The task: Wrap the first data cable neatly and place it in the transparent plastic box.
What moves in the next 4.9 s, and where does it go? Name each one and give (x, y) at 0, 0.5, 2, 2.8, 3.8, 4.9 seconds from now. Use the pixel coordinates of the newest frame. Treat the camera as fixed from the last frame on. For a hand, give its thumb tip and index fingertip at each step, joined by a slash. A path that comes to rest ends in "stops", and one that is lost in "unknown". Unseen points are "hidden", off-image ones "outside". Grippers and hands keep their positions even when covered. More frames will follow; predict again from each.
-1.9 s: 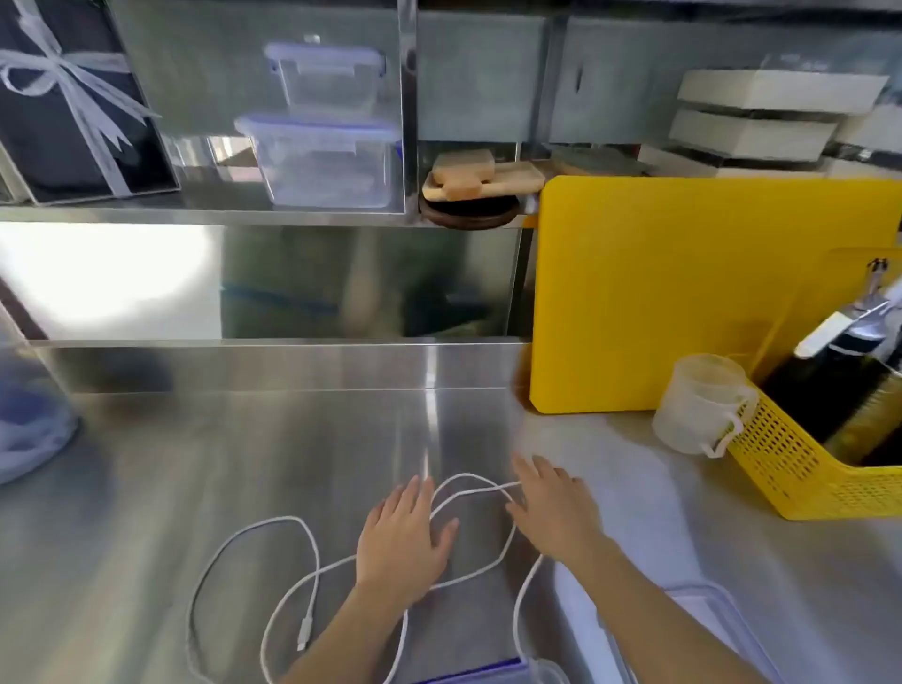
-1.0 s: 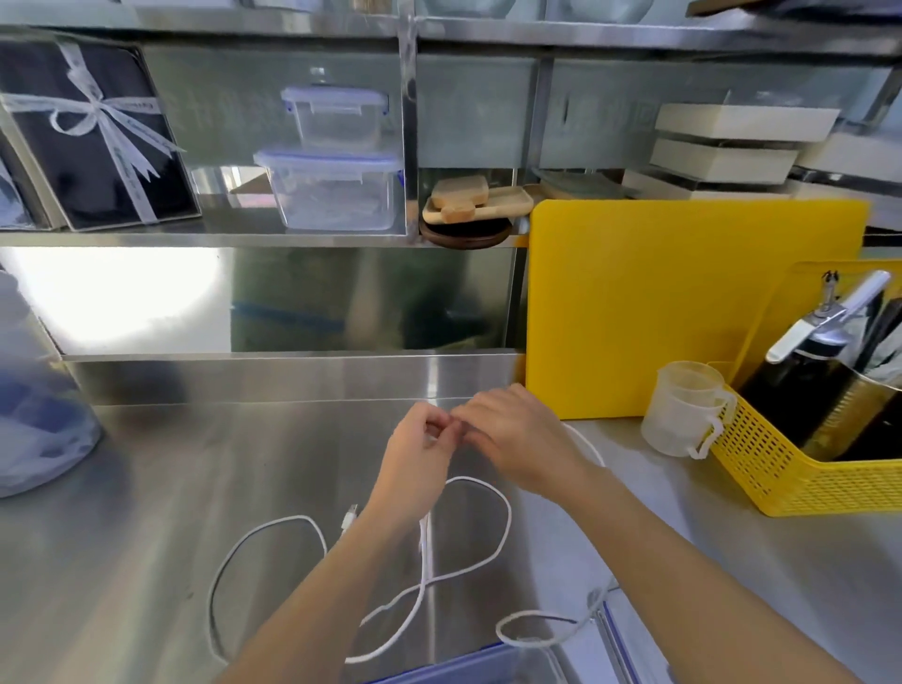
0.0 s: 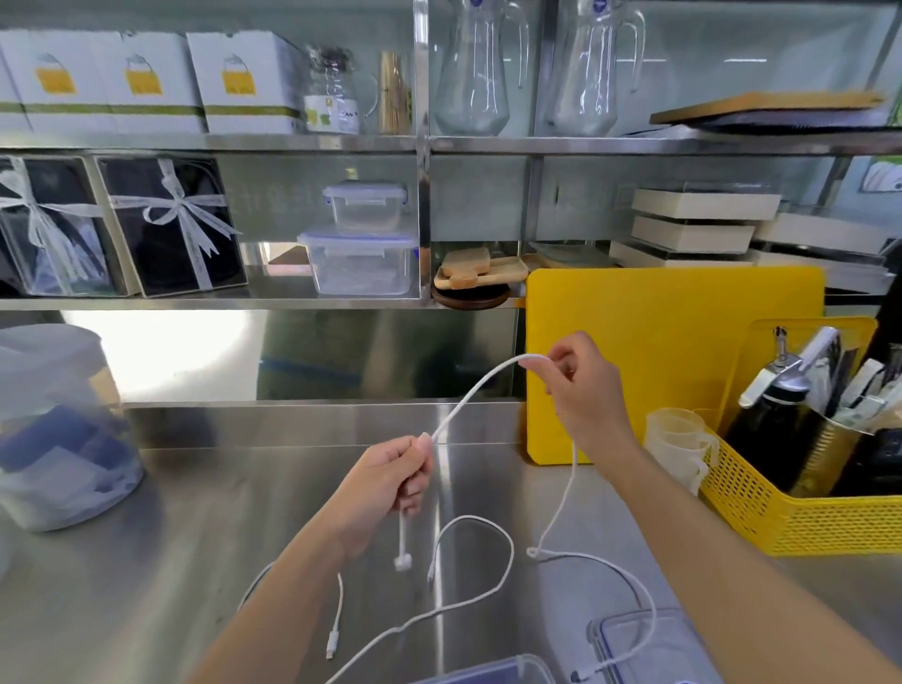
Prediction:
white USB data cable: (524, 358) (483, 401) (477, 388) (419, 292) (416, 339) (440, 423)
left hand: (430, 435)/(425, 472) (299, 429)/(297, 438) (440, 447)/(444, 488) (305, 301)/(323, 329) (342, 320)/(345, 361) (435, 400)/(422, 447)
right hand: (524, 348)/(540, 362) (515, 413)/(520, 396) (482, 367)/(484, 371) (542, 364)/(543, 368) (478, 389)/(466, 395) (440, 396)/(456, 399)

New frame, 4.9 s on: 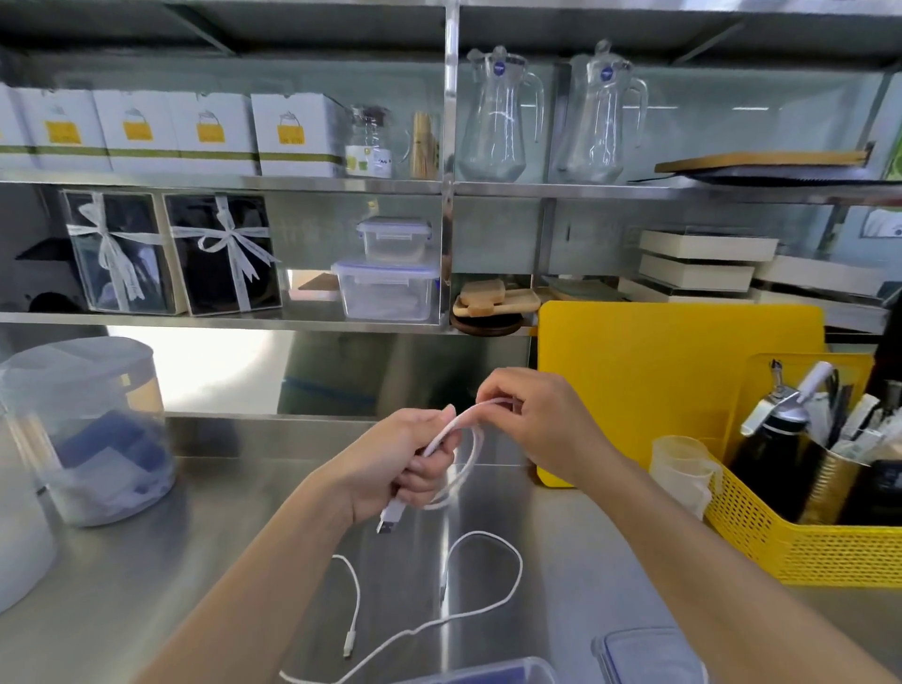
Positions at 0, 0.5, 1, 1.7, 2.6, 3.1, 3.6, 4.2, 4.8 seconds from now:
white USB data cable: (462, 426) (419, 371) (426, 492) (464, 497) (462, 467) (456, 457) (481, 469) (520, 515) (501, 543)
left hand: (458, 407)/(447, 445) (368, 330)/(379, 349) (454, 401)/(454, 457) (462, 408)/(464, 444) (434, 416)/(430, 445) (425, 400)/(424, 425) (443, 416)/(455, 442) (480, 493)/(493, 514) (487, 484)/(472, 475)
right hand: (463, 404)/(476, 408) (512, 430)/(501, 432) (426, 479)/(425, 489) (475, 418)/(473, 455) (474, 468)/(485, 449) (481, 458)/(493, 487) (499, 431)/(483, 454) (516, 459)/(514, 484) (492, 476)/(487, 502)

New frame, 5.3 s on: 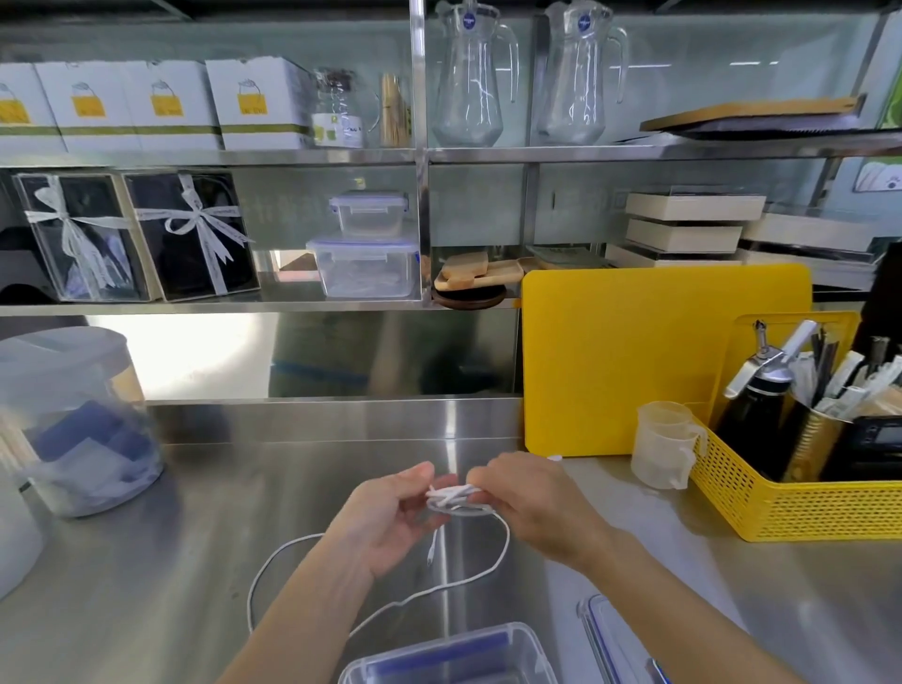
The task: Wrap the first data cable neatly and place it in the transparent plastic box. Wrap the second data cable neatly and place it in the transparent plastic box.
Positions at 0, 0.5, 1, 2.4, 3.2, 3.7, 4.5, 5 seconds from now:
white USB data cable: (455, 499) (447, 481) (469, 510) outside outside outside stops
thin white data cable: (402, 602) (402, 602) (402, 602) (402, 602) (402, 602) (414, 594) (412, 509) (400, 498)
left hand: (437, 476)/(440, 471) (423, 497)/(435, 479) (442, 500)/(460, 493) outside outside (402, 575)/(390, 558) (396, 517)/(381, 547) (410, 498)/(404, 521)
right hand: (467, 489)/(468, 487) (481, 511)/(470, 488) (491, 489)/(485, 479) outside/(445, 660) outside (421, 589)/(424, 568) (431, 498)/(436, 516) (408, 500)/(394, 485)

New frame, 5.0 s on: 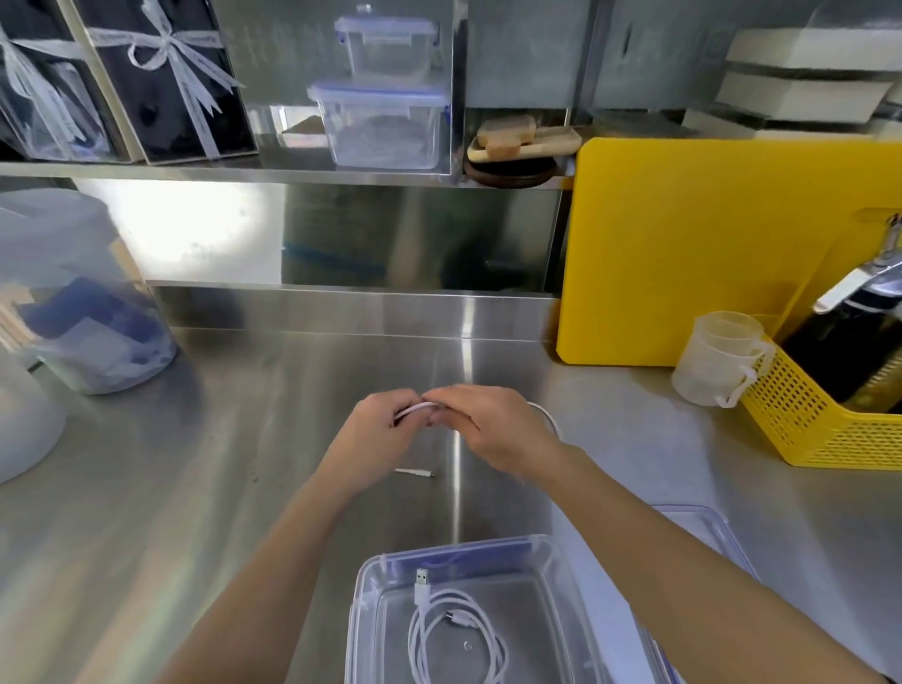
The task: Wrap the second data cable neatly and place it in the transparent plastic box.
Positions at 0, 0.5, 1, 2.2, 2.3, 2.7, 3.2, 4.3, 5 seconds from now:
thin white data cable: (423, 406) (483, 376) (553, 317) (450, 427) (452, 412) (437, 367) (452, 344) (417, 96) (414, 219)
left hand: (435, 406)/(427, 431) (428, 395)/(437, 418) (407, 378)/(416, 408) (438, 415)/(448, 453) (434, 418)/(426, 450) (409, 369)/(396, 393) (422, 363)/(434, 393) (334, 92)/(341, 116) (367, 162)/(381, 176)
right hand: (433, 409)/(417, 392) (485, 391)/(473, 341) (564, 311)/(592, 315) (457, 413)/(472, 405) (483, 400)/(497, 389) (519, 361)/(530, 356) (545, 275)/(532, 285) (587, 101)/(571, 115) (522, 287)/(521, 292)

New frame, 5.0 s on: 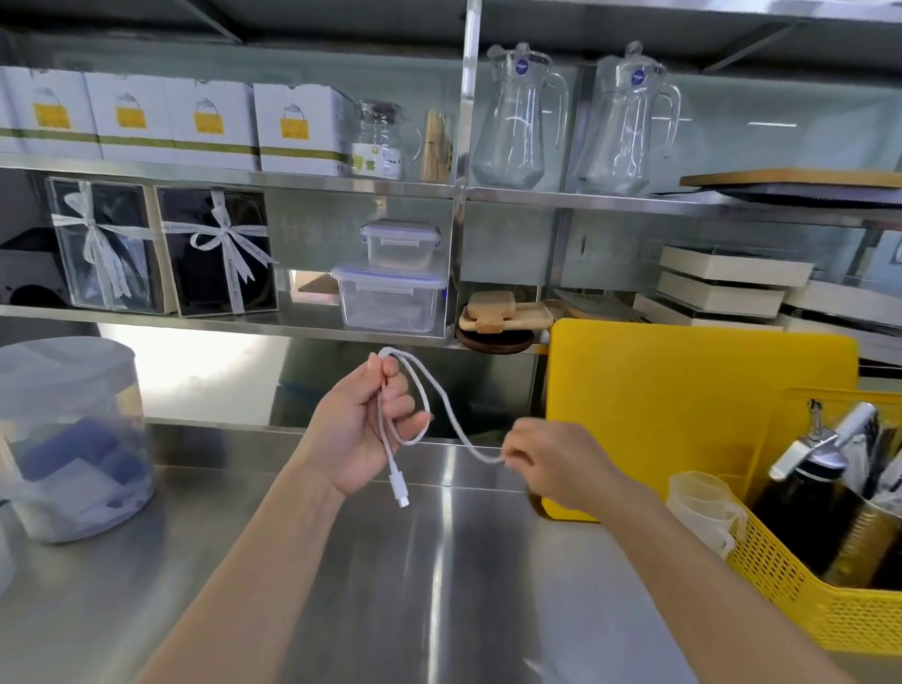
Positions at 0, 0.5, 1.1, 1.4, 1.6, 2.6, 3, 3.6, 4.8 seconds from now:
thin white data cable: (419, 395) (456, 458) (441, 463) (419, 521) (440, 544) (460, 514) (472, 518) (473, 525) (520, 539)
left hand: (387, 357)/(400, 373) (461, 440)/(465, 472) (416, 404)/(419, 431) (434, 442)/(441, 479) (459, 498)/(468, 534) (444, 457)/(437, 480) (447, 465)/(438, 494) (450, 464)/(439, 492) (464, 516)/(471, 553)
right hand: (510, 455)/(508, 458) (464, 431)/(474, 435) (478, 557)/(482, 548) (437, 556)/(430, 525) (460, 545)/(473, 532) (507, 522)/(511, 545) (497, 471)/(494, 476) (483, 532)/(492, 554) (534, 494)/(517, 508)

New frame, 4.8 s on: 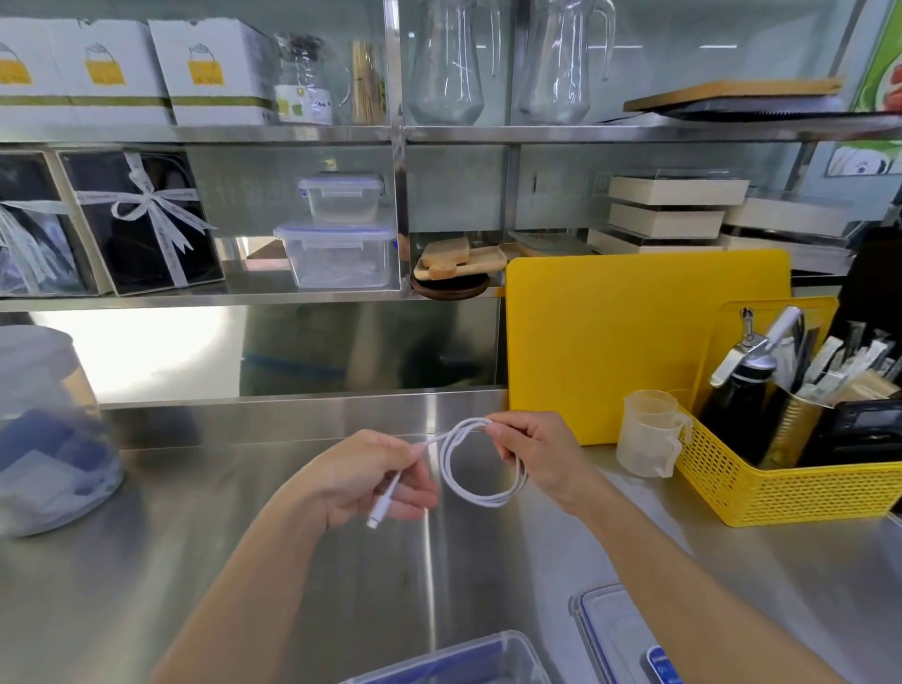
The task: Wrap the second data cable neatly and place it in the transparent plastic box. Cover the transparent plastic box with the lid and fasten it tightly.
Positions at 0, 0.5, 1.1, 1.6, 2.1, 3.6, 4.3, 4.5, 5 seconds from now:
thin white data cable: (478, 461) (469, 481) (445, 464) (467, 508) (466, 531) outside outside outside outside
left hand: (423, 448)/(431, 479) (463, 484)/(424, 465) (405, 468)/(429, 460) (444, 493)/(459, 502) (445, 494)/(459, 509) outside/(469, 681) (456, 683)/(457, 675) (481, 662)/(463, 657) (622, 652)/(584, 583)
right hand: (489, 420)/(474, 435) (475, 438)/(464, 457) (466, 486)/(452, 481) (473, 479)/(469, 442) (471, 503)/(470, 483) (498, 667)/(497, 652) outside/(505, 683) (505, 669)/(504, 673) (621, 656)/(623, 603)

